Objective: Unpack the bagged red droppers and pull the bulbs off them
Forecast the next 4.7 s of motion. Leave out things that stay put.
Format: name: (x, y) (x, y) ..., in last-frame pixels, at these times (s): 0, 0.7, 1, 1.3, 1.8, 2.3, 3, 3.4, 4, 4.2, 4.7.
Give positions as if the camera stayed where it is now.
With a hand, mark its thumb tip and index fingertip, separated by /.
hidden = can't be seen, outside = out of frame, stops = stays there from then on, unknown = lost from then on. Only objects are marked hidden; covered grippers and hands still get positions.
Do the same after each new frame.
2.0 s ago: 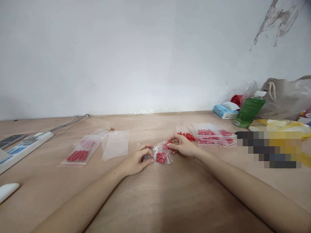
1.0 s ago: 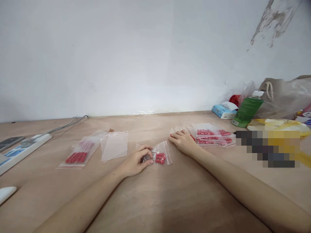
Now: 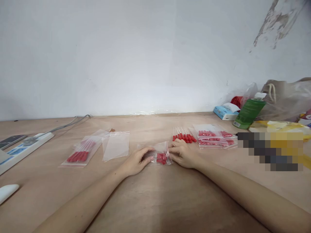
red-bulb dropper: hidden (162, 153) (169, 145) (183, 121) (177, 134) (174, 135) (173, 135) (173, 135) hidden hidden hidden
red-bulb dropper: hidden hidden hidden (158, 154) (158, 154) (158, 154) (160, 152) (186, 122) (174, 135) stops
right hand: (168, 155)/(165, 156) (169, 154)/(164, 153) (175, 140)/(173, 139) (188, 122)/(187, 121) (178, 138)/(174, 139) (177, 139)/(176, 137) (170, 151)/(168, 151) (192, 121)/(193, 122) (180, 137)/(180, 136) (179, 137)/(179, 135) (179, 137)/(176, 136)

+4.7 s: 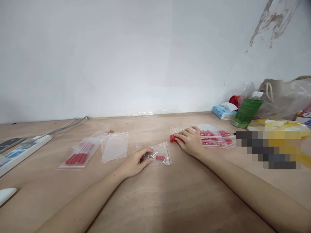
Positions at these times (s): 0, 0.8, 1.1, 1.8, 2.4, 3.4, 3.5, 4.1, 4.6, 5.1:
clear zip bag: (155, 154) (155, 153) (156, 153) (156, 156) hidden (143, 151) (130, 142) (114, 146) stops
clear zip bag: (79, 154) (79, 154) (79, 154) (79, 154) (79, 154) (79, 154) (79, 154) (80, 155) (81, 156) (106, 158)
red-bulb dropper: (156, 157) (156, 157) (162, 152) (169, 132) hidden hidden hidden hidden hidden hidden
left hand: (152, 158)/(154, 153) (153, 159)/(156, 150) (154, 161)/(156, 148) (154, 166)/(158, 154) unknown
right hand: (178, 138)/(174, 136) (164, 159)/(164, 158) (168, 152)/(168, 151) (170, 135)/(170, 135) (165, 149)/(162, 143) (169, 143)/(166, 143) (167, 141)/(164, 139) (169, 142)/(169, 140) (173, 146)/(172, 147) (171, 146)/(170, 145)

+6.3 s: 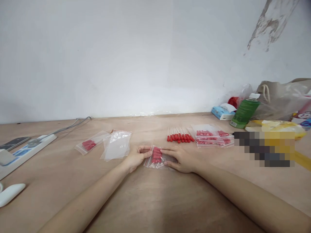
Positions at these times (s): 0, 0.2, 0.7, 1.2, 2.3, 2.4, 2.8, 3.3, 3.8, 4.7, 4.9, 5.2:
clear zip bag: (161, 157) (162, 157) (164, 157) (164, 156) (165, 158) (166, 157) (166, 155) (166, 155) (167, 154) (166, 158) (168, 162) (168, 161)
small bunch of red-bulb droppers: hidden hidden hidden hidden hidden hidden hidden hidden (162, 151) (126, 122) (152, 129) (166, 133)
left hand: (156, 152)/(154, 149) (154, 151)/(153, 153) (153, 152)/(154, 152) (155, 155)/(154, 150) (154, 153)/(151, 152) (153, 153)/(154, 153) (151, 153)/(155, 153) (158, 157)/(158, 154) (153, 155)/(157, 156) (126, 128)/(125, 124) (152, 133)/(152, 132) (167, 140)/(166, 137)
right hand: (166, 163)/(161, 150) (167, 163)/(161, 150) (168, 162)/(163, 152) (165, 159)/(160, 151) (156, 153)/(155, 155) (158, 154)/(157, 156) (174, 161)/(172, 153) (174, 156)/(171, 152) (173, 157)/(170, 151) (175, 162)/(170, 154) (177, 165)/(170, 157) (177, 165)/(170, 157)

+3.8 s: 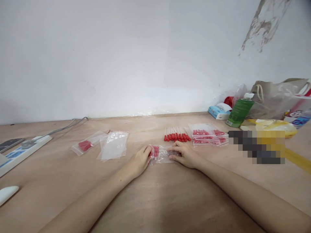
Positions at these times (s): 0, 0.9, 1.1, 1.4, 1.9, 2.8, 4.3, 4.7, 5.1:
clear zip bag: (163, 154) (162, 158) (163, 162) stops
small bunch of red-bulb droppers: (158, 151) (122, 123) (149, 130) (162, 133) (162, 133) (162, 134) (162, 134) (162, 134) hidden
small bunch of red-bulb droppers: hidden (161, 157) (161, 157) (161, 157) (161, 157) (161, 157) (147, 151) (139, 130) (165, 132)
left hand: (150, 155)/(153, 156) (122, 128)/(121, 125) (149, 133)/(149, 132) (164, 140)/(163, 137) (161, 138)/(164, 137) (149, 161)/(150, 161) (142, 151)/(144, 149) (136, 132)/(136, 130) (167, 132)/(168, 133)
right hand: (170, 157)/(166, 151) (172, 161)/(166, 154) stops

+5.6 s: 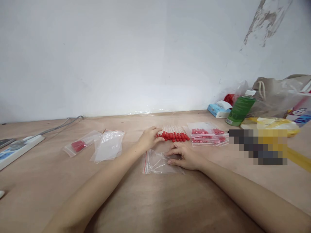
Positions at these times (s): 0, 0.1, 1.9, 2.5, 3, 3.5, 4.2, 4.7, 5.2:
clear zip bag: (160, 162) (160, 163) (104, 148) stops
clear zip bag of red droppers: (83, 143) (83, 143) (83, 143) (97, 149) (122, 159) (163, 165) (168, 170) (175, 176) (172, 178)
left hand: (165, 139)/(163, 131) (156, 139)/(157, 137) (96, 146)/(88, 145) unknown
right hand: (169, 164)/(165, 157) (169, 164)/(165, 157) (170, 165)/(164, 152) (169, 166)/(164, 153) (169, 163)/(165, 147) (165, 174)/(161, 149) (162, 160)/(154, 158) (159, 165)/(155, 167) (158, 163)/(156, 165)

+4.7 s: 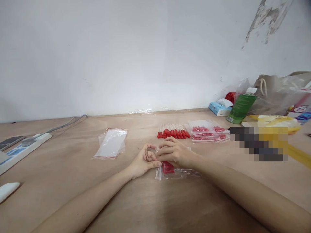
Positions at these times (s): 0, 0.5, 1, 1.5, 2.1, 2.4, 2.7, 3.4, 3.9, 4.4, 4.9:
clear zip bag of red droppers: (175, 166) (173, 168) (177, 176) (175, 181) (173, 181) (168, 167) (167, 162) (166, 157) stops
red-bulb dropper: hidden hidden hidden hidden hidden hidden hidden hidden (158, 153) (138, 139) (154, 127)
left hand: (162, 164)/(156, 150) (160, 160)/(156, 151) (161, 161)/(155, 152) (159, 158)/(154, 151) (156, 158)/(158, 159) (152, 156)/(159, 154) (153, 154)/(157, 156) (159, 158)/(159, 159) (156, 157)/(158, 158) (135, 138)/(134, 136) (156, 131)/(156, 127)
right hand: (160, 160)/(157, 162) (160, 158)/(158, 160) (163, 157)/(154, 158) (162, 158)/(159, 163) (164, 158)/(162, 162) (165, 151)/(163, 148) (174, 166)/(172, 159) (175, 158)/(170, 153) (175, 158)/(171, 152) (176, 157)/(172, 152) (176, 158)/(173, 154)

